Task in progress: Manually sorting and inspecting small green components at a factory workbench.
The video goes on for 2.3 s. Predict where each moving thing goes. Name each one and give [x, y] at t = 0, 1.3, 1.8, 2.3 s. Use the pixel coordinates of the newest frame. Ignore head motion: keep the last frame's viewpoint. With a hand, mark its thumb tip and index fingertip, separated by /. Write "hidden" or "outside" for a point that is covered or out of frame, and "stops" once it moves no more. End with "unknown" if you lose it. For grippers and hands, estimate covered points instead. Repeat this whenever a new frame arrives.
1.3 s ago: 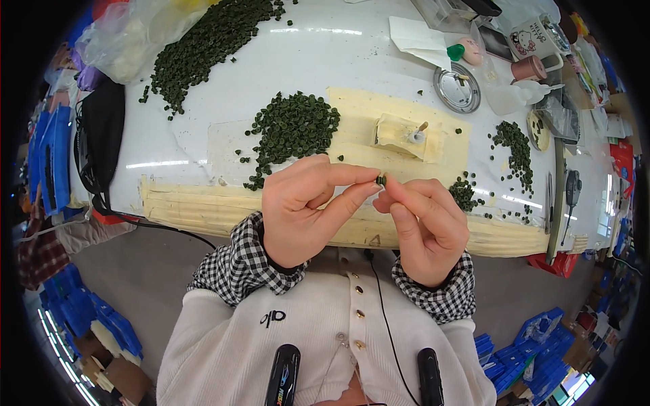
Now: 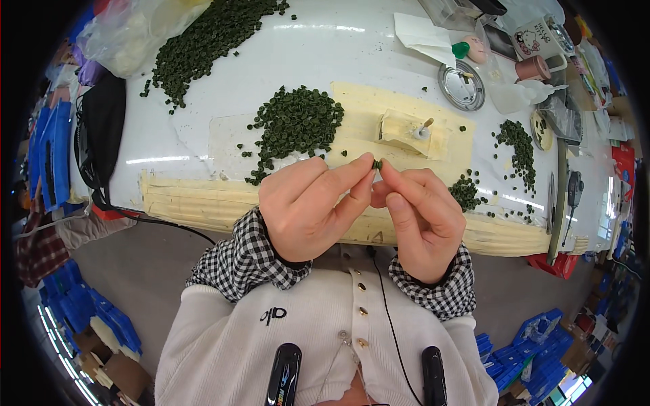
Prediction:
small green component: [377, 164] [372, 190] hidden hidden
left hand: [358, 175]/[364, 156] [357, 196]/[364, 187] [334, 165]/[339, 153] [343, 190]/[360, 202]
right hand: [388, 197]/[382, 163] [433, 188]/[424, 169] [376, 184]/[384, 174] [371, 211]/[376, 194]

